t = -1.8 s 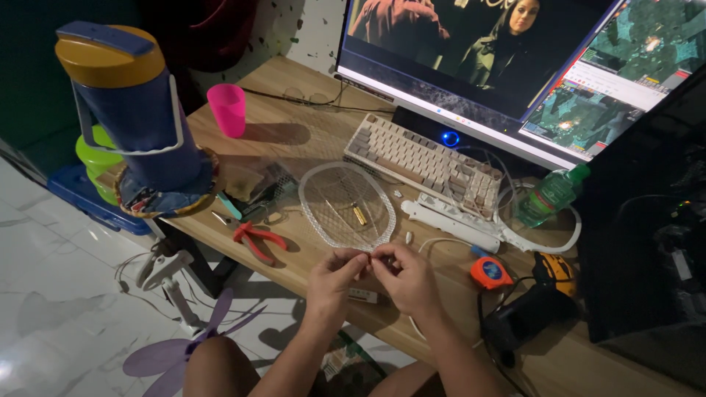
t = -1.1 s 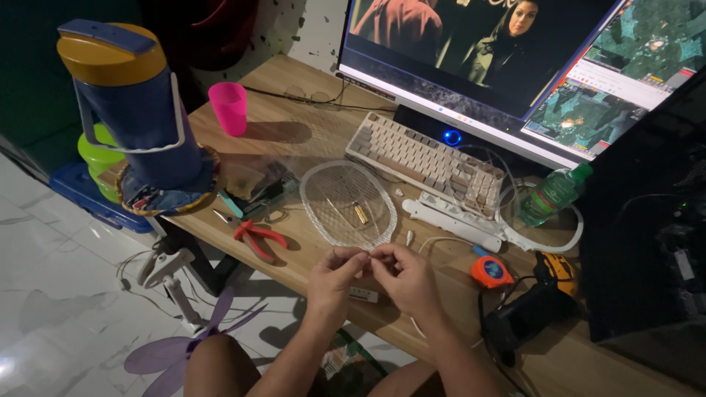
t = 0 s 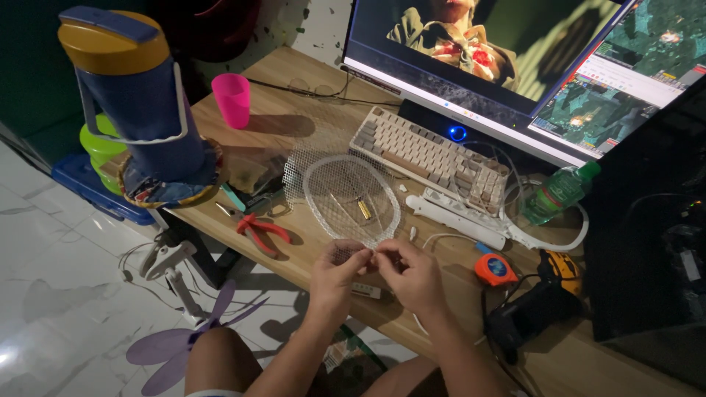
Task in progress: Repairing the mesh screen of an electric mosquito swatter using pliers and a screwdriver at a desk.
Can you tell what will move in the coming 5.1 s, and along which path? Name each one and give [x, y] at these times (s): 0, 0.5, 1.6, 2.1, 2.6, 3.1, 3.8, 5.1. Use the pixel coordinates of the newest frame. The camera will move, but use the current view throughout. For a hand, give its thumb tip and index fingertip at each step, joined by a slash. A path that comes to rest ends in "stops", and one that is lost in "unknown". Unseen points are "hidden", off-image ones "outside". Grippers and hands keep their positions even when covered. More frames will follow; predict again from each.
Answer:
left hand: [365, 251]/[362, 249] [363, 249]/[362, 250] [364, 250]/[360, 248] [363, 249]/[360, 248] [365, 251]/[358, 246] [368, 251]/[362, 248] [368, 249]/[360, 245] [367, 247]/[349, 240]

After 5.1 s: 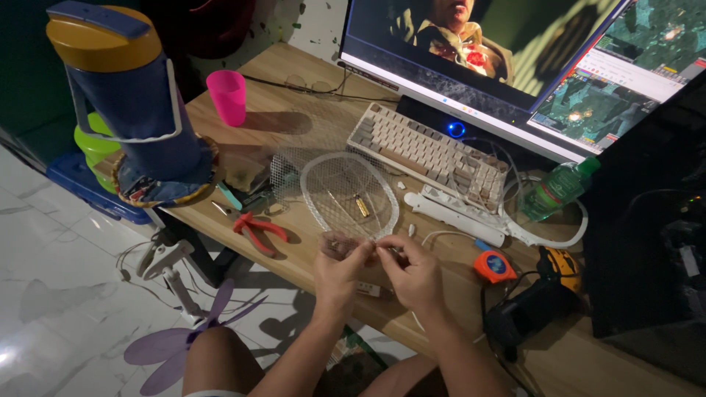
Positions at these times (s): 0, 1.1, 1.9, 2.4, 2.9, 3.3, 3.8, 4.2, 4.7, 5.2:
metal wire mesh sheet: [328, 185] [337, 183] [336, 183] [333, 185] [338, 181] stops
left hand: [366, 244]/[348, 238] [368, 244]/[366, 240] [366, 245]/[355, 238] [370, 248]/[362, 238] [367, 247]/[354, 236] stops

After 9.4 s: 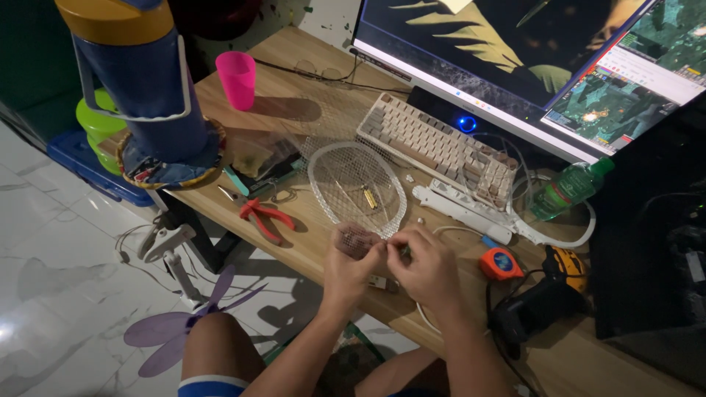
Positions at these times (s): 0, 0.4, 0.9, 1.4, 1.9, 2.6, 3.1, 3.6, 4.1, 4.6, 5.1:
right hand: [389, 247]/[395, 241] [390, 246]/[396, 240] [409, 235]/[408, 227] [396, 241]/[394, 239] stops

